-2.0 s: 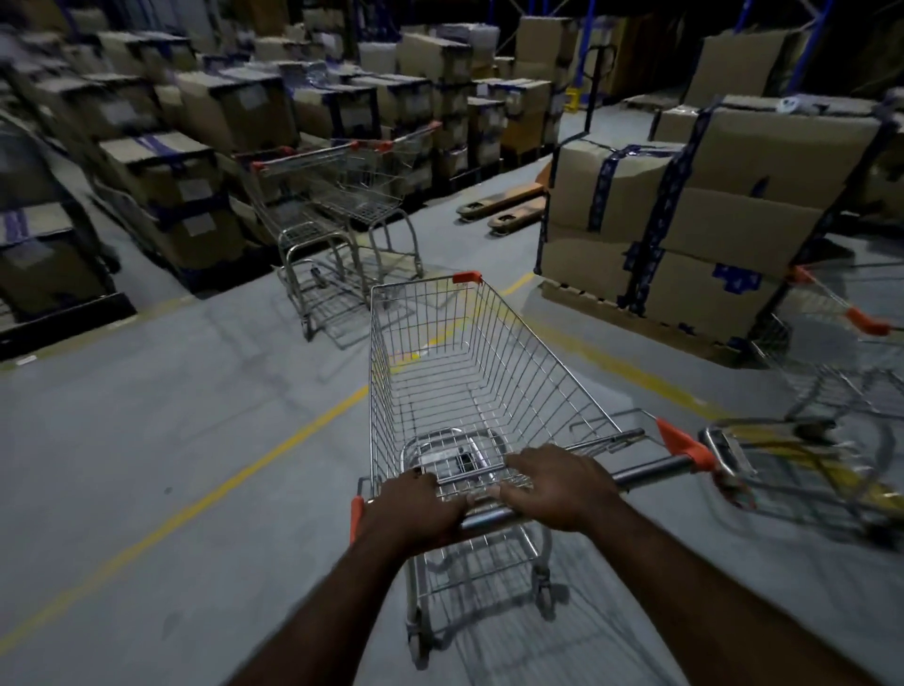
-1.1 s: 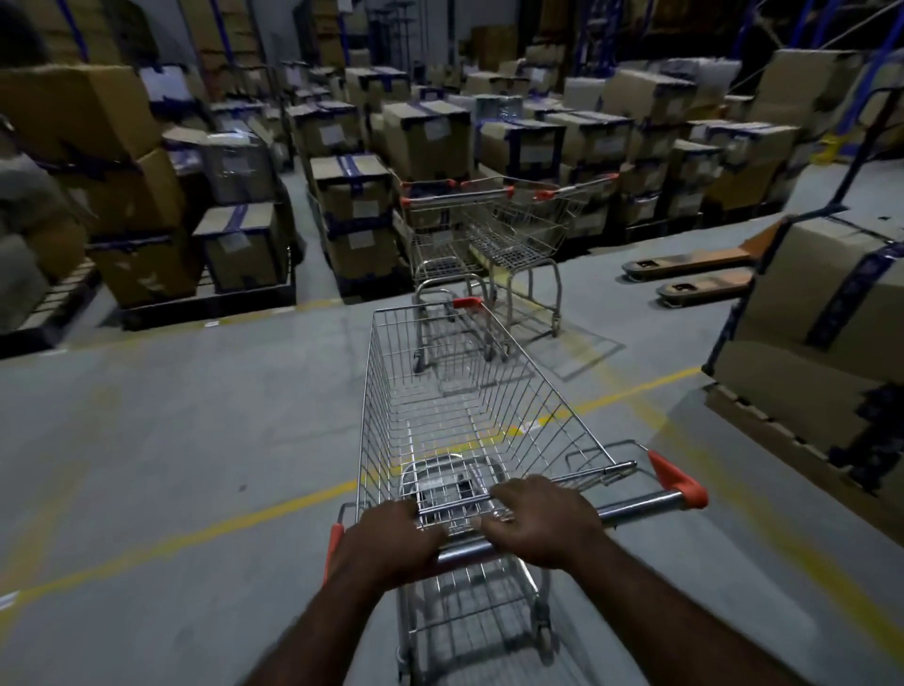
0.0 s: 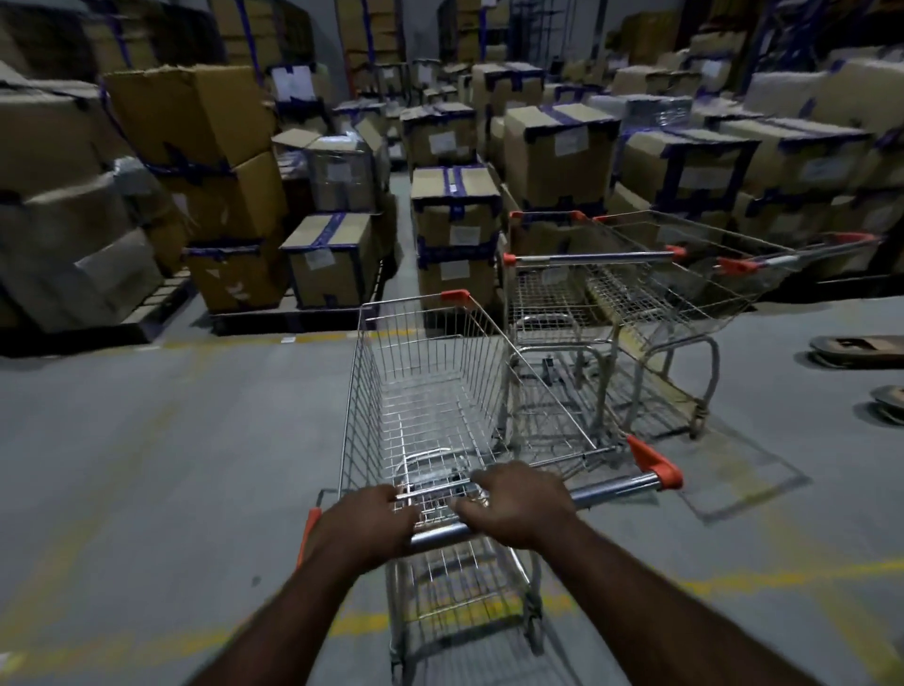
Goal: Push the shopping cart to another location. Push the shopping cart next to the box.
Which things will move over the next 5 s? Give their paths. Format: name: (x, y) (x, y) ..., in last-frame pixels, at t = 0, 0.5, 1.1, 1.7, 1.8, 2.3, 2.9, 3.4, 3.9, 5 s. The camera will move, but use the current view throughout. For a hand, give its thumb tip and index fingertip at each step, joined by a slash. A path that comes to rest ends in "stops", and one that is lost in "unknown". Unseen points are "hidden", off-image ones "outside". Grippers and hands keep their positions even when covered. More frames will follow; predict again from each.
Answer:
wire shopping cart with orange corners: (438, 417) (436, 329) (406, 265) (398, 222) (400, 216) (404, 203) (402, 208) (402, 208) hidden hidden
left hand: (415, 505)/(400, 516) (391, 391)/(385, 396) (345, 296)/(342, 310) (363, 253)/(356, 260) (357, 247)/(349, 252) (338, 234)/(336, 235) (285, 227)/(273, 224) (116, 276)/(71, 262) outside unknown
right hand: (452, 500)/(474, 473) (426, 389)/(445, 389) (426, 298)/(445, 312) (377, 253)/(376, 257) (383, 264)/(385, 264) (354, 250)/(345, 237) (307, 234)/(299, 228) (124, 276)/(100, 260) outside unknown

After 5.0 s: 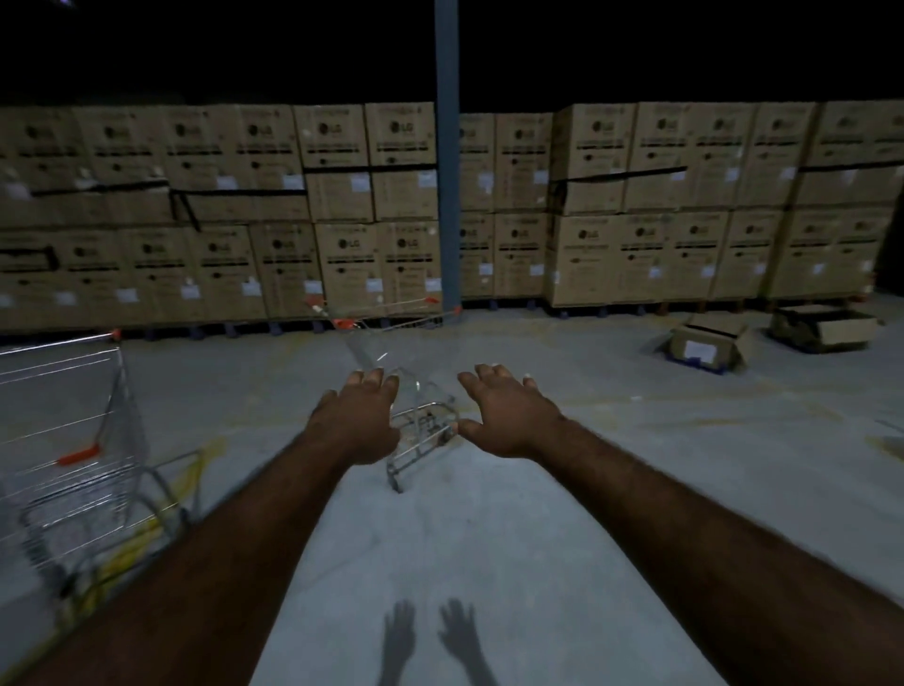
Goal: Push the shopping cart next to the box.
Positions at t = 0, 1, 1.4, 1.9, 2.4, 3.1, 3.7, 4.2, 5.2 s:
wire shopping cart with orange corners: (395, 347) (395, 347) (395, 347) (395, 347) (402, 342) (418, 345) (424, 334) (445, 328) (459, 358)
left hand: (399, 426)/(393, 368) (315, 318)/(311, 293) (310, 302)/(307, 282) (303, 301)/(305, 286) (316, 313)/(320, 307) (332, 313)/(345, 303) (341, 306)/(349, 303) (367, 298)/(373, 297) (391, 309)/(396, 307)
right hand: (452, 419)/(461, 366) (330, 307)/(335, 288) (317, 295)/(323, 283) (309, 297)/(319, 287) (315, 312)/(336, 309) (326, 307)/(349, 307) (342, 303)/(346, 302) (367, 299)/(369, 292) (381, 296)/(391, 299)

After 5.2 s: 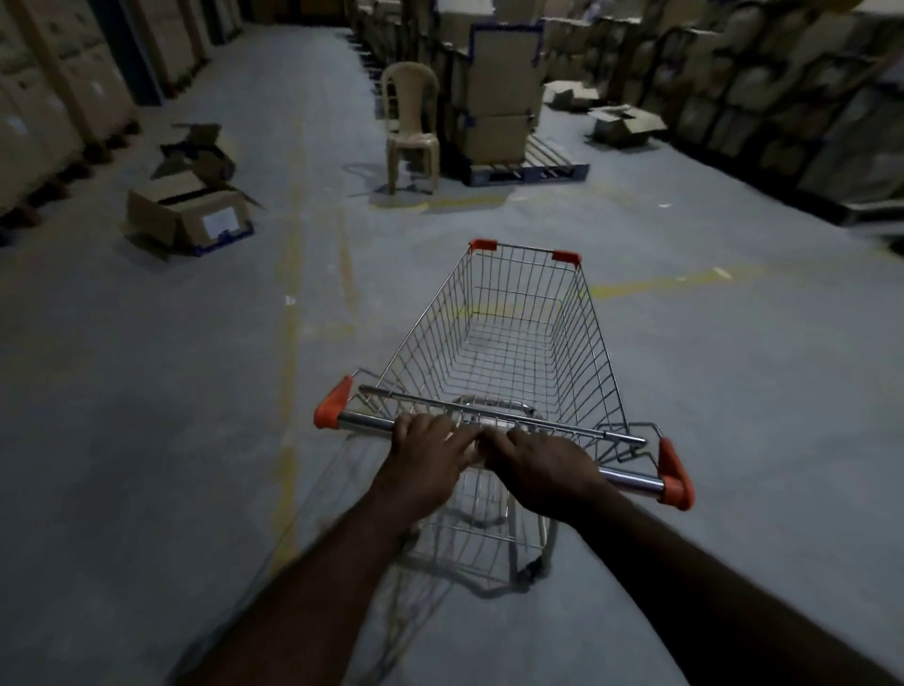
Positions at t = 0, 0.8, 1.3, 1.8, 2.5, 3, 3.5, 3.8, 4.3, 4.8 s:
wire shopping cart with orange corners: (506, 361) (654, 311) (678, 266) (697, 237) (732, 200) (763, 185) (813, 181) (856, 176) (887, 161) outside
left hand: (466, 459)/(472, 431) (619, 348)/(625, 338) (628, 283)/(637, 275) (645, 237)/(649, 236) (697, 197)/(695, 208) (720, 179)/(714, 190) (763, 170)/(753, 179) (805, 170)/(793, 180) (842, 162)/(830, 171) (870, 153)/(857, 163)
right hand: (487, 461)/(483, 428) (646, 359)/(644, 336) (645, 295)/(648, 277) (653, 241)/(661, 240) (708, 203)/(708, 214) (729, 184)/(728, 197) (767, 175)/(766, 189) (815, 172)/(809, 188) (852, 163)/(847, 177) (876, 150)/(869, 166)

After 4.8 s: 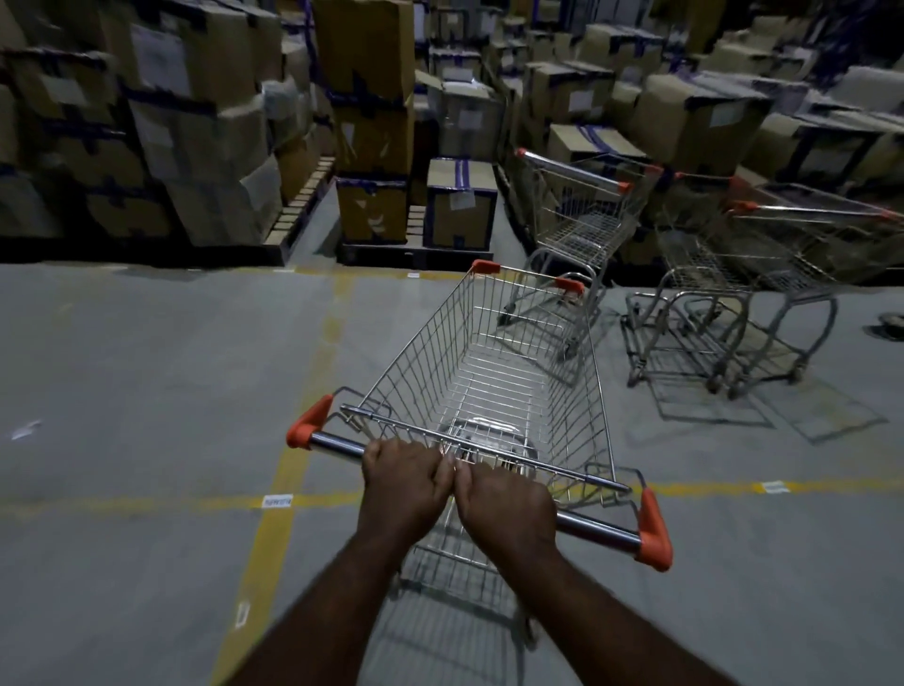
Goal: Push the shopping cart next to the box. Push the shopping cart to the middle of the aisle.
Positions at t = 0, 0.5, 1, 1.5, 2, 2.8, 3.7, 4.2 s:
wire shopping cart with orange corners: (494, 385) (485, 272) (481, 207) (470, 173) (490, 159) (515, 158) (573, 145) hidden
left hand: (443, 454)/(433, 476) (436, 318)/(426, 336) (454, 245)/(449, 263) (470, 211)/(465, 227) (495, 192)/(492, 207) (538, 184)/(535, 191) (686, 159)/(705, 148) (839, 193)/(882, 181)
right hand: (462, 458)/(484, 496) (451, 319)/(465, 346) (465, 249)/(478, 272) (477, 198)/(484, 219) (502, 180)/(506, 197) (541, 170)/(541, 185) (694, 158)/(720, 154) (839, 175)/(897, 178)

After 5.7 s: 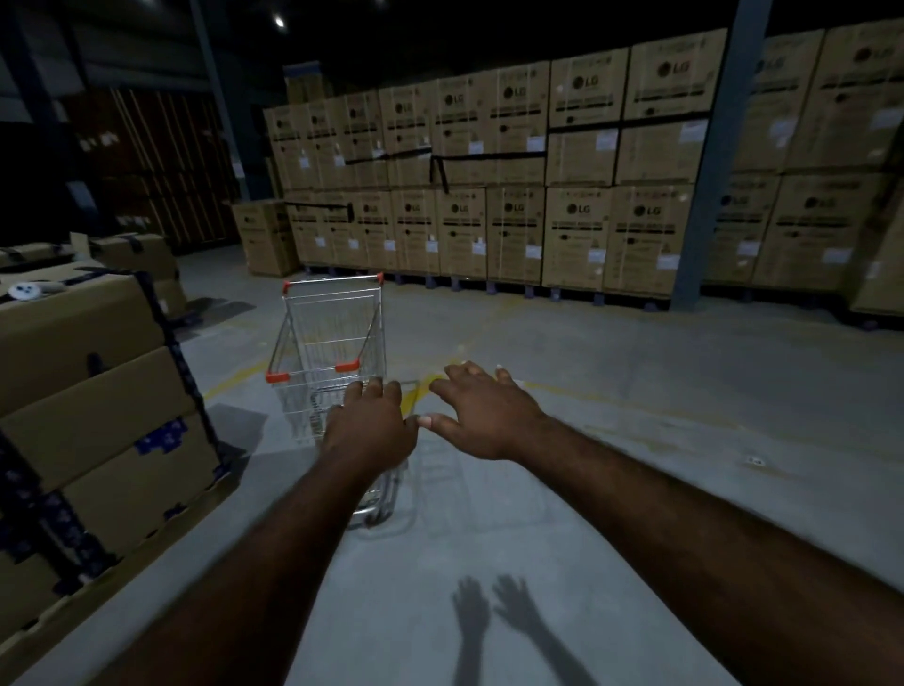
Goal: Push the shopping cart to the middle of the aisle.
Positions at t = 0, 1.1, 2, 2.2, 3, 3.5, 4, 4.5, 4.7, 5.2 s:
wire shopping cart with orange corners: (328, 354) (328, 354) (324, 333) (311, 340) (321, 387) (313, 399) (302, 410) (293, 430) (289, 433) (273, 490)
left hand: (418, 413)/(393, 377) (424, 270)/(406, 266) (381, 258)/(370, 262) (365, 264)/(359, 270) (339, 279)/(332, 283) (323, 281)/(320, 286) (313, 289)/(313, 297) (297, 298)/(301, 318) (296, 304)/(299, 319) (278, 332)/(289, 347)
right hand: (422, 413)/(432, 380) (425, 262)/(426, 255) (388, 249)/(384, 249) (382, 265)/(380, 267) (332, 270)/(327, 275) (318, 283)/(316, 290) (307, 286)/(298, 303) (300, 305)/(287, 321) (296, 301)/(284, 326) (280, 329)/(267, 351)

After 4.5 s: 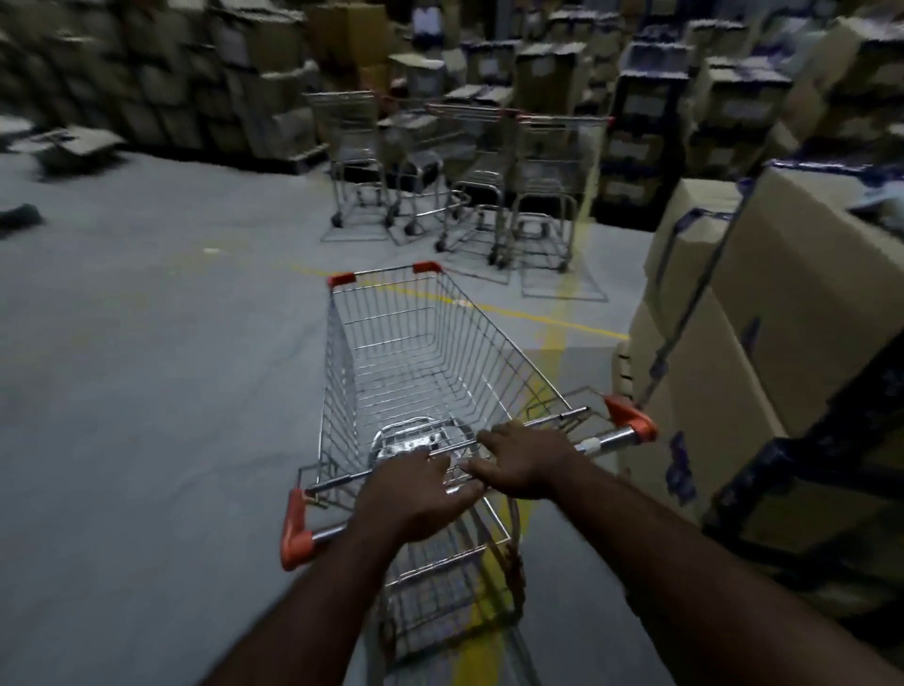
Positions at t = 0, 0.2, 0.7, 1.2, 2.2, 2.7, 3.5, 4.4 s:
wire shopping cart with orange corners: (417, 389) (415, 360) (388, 290) (358, 240) (283, 169) (254, 149) (230, 124) (232, 105)
left hand: (483, 480)/(454, 460) (454, 427)/(440, 428) (422, 325)/(405, 340) (387, 257)/(374, 272) (291, 183)/(283, 196) (254, 163)/(246, 172) (222, 128)/(218, 141) (213, 105)/(210, 113)
right hand: (459, 461)/(477, 430) (454, 425)/(469, 411) (418, 321)/(431, 319) (387, 261)/(397, 260) (289, 166)/(301, 190) (257, 154)/(268, 167) (223, 127)/(234, 140) (214, 103)/(223, 112)

